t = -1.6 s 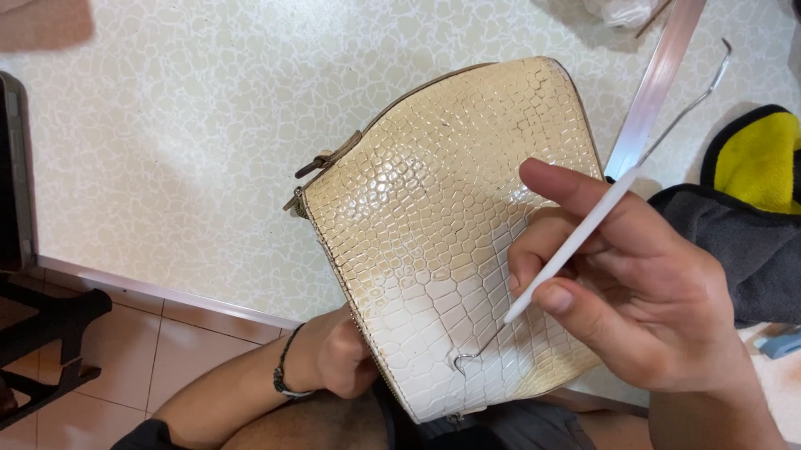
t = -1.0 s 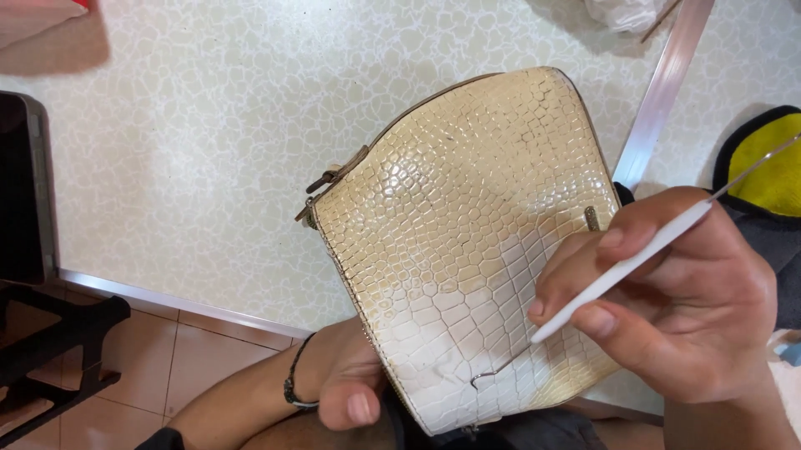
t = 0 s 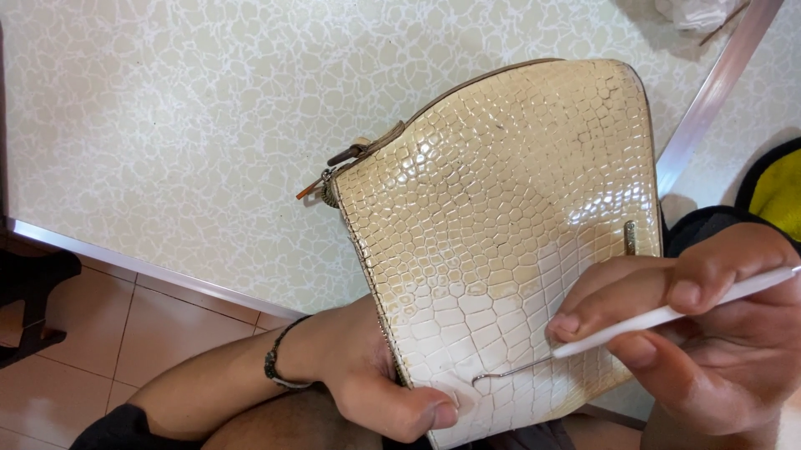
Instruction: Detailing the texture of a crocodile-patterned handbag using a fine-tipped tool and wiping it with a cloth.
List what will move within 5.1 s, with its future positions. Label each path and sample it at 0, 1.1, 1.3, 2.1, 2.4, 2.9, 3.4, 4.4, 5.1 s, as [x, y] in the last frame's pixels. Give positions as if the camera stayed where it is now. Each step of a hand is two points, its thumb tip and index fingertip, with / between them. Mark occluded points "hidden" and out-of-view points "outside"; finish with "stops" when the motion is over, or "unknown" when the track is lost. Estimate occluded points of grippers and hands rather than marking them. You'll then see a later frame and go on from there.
left hand: [451, 411]/[479, 376] [450, 411]/[494, 370] [447, 411]/[496, 369] [449, 409]/[493, 368] [449, 411]/[494, 368] [450, 408]/[484, 375] [448, 408]/[486, 371] [456, 399]/[475, 374] [448, 408]/[491, 368]

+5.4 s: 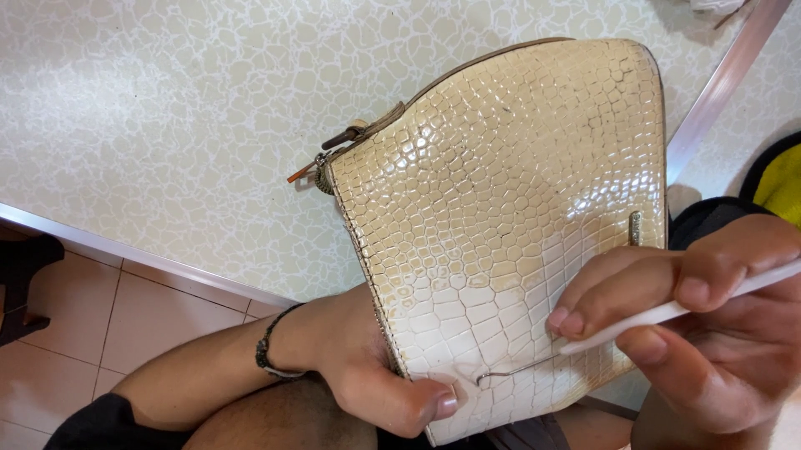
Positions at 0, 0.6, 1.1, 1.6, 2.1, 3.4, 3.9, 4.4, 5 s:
left hand: [448, 403]/[503, 357] [449, 404]/[504, 360] [447, 406]/[504, 358] [448, 404]/[510, 355] [446, 401]/[503, 357] [447, 402]/[489, 365] stops
right hand: [640, 331]/[697, 296] [642, 331]/[695, 293] [644, 333]/[694, 293] [641, 332]/[691, 296] [638, 330]/[697, 294] [658, 349]/[713, 313] [651, 347]/[709, 316] [649, 343]/[709, 313] [650, 341]/[703, 308]

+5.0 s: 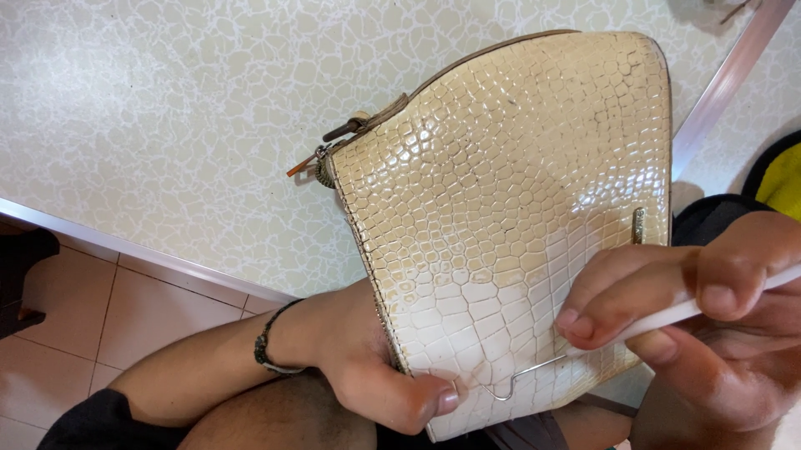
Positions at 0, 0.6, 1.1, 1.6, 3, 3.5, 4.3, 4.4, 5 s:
left hand: [450, 400]/[494, 364] [450, 398]/[492, 360] [452, 397]/[501, 358] [452, 395]/[508, 352] [452, 398]/[491, 369] [456, 396]/[489, 369] [452, 400]/[491, 366] [451, 398]/[497, 360] [452, 396]/[490, 368]

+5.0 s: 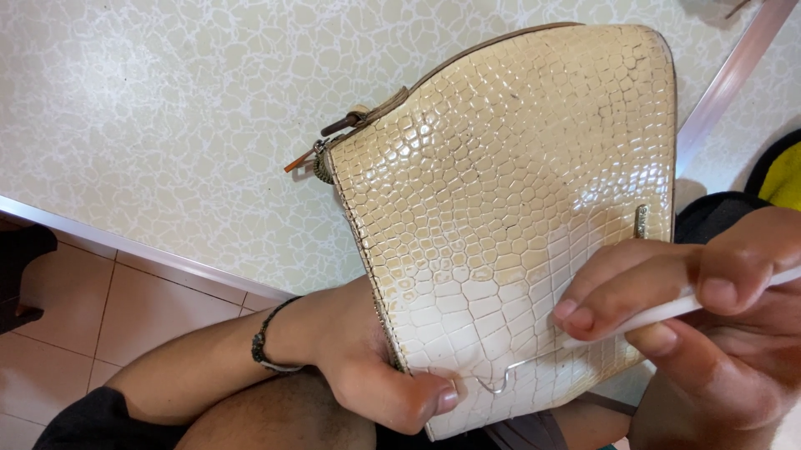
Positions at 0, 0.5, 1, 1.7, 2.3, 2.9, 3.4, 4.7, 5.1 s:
cream crocodile-patterned handbag: [511, 219] [511, 219] [510, 218] [512, 219] [510, 218] [538, 254] [565, 243] [555, 233] [555, 232]
white-handled metal hook pick: [692, 302] [695, 304] [695, 301] [696, 302] [703, 318] [737, 402] [719, 428] [671, 404] [671, 398]
left hand: [453, 397]/[492, 368] [448, 401]/[513, 354] [452, 397]/[474, 373] [457, 396]/[500, 368] [455, 392]/[485, 360] [419, 307]/[487, 366] [425, 351]/[405, 352] [433, 293]/[384, 314] [432, 293]/[385, 314]
right hand: [664, 324]/[718, 292] [661, 332]/[718, 300] [663, 334]/[716, 296] [663, 326]/[720, 296] [661, 360]/[727, 316] [632, 415]/[708, 413] [590, 405]/[661, 413] [569, 400]/[604, 395] [583, 398]/[613, 385]

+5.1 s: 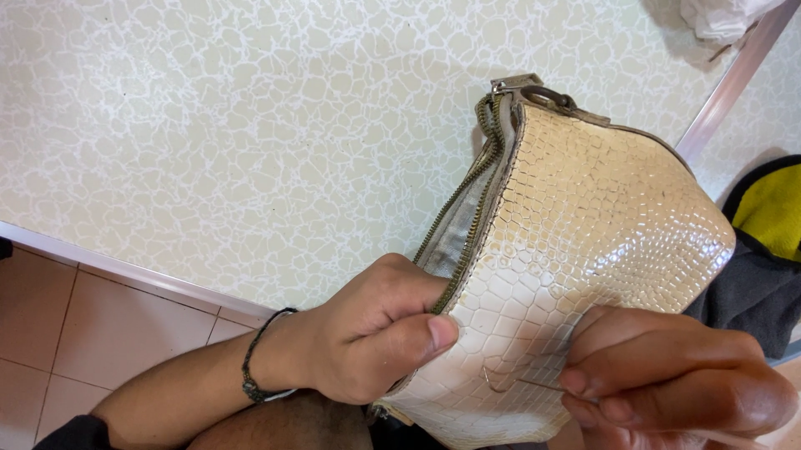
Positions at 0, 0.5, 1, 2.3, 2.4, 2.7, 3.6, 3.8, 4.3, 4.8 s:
right hand: [596, 423]/[623, 409] [615, 425]/[617, 411] [627, 427]/[628, 413] [610, 436]/[619, 411] [607, 432]/[619, 411] [611, 432]/[622, 410] [624, 431]/[624, 412] [616, 425]/[623, 413] [605, 423]/[623, 412] [610, 419]/[631, 413]

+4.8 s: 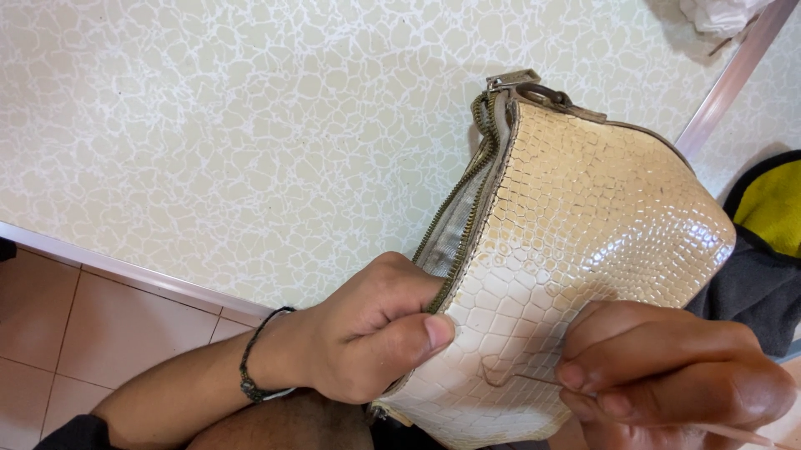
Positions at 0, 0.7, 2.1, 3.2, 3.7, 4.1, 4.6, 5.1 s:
cream crocodile-patterned handbag: [568, 260] [570, 260] [568, 260] [569, 258] [569, 257] [569, 257] [571, 258] [514, 253]
white-handled metal hook pick: [675, 418] [675, 417] [674, 417] [674, 415] [673, 414] [694, 418] [679, 414] hidden
left hand: [450, 325]/[401, 340] [452, 324]/[400, 345] [449, 322]/[399, 341] [450, 325]/[399, 341] [449, 323]/[398, 340] [450, 323]/[397, 340] [451, 322]/[396, 340] [378, 314]/[348, 317]

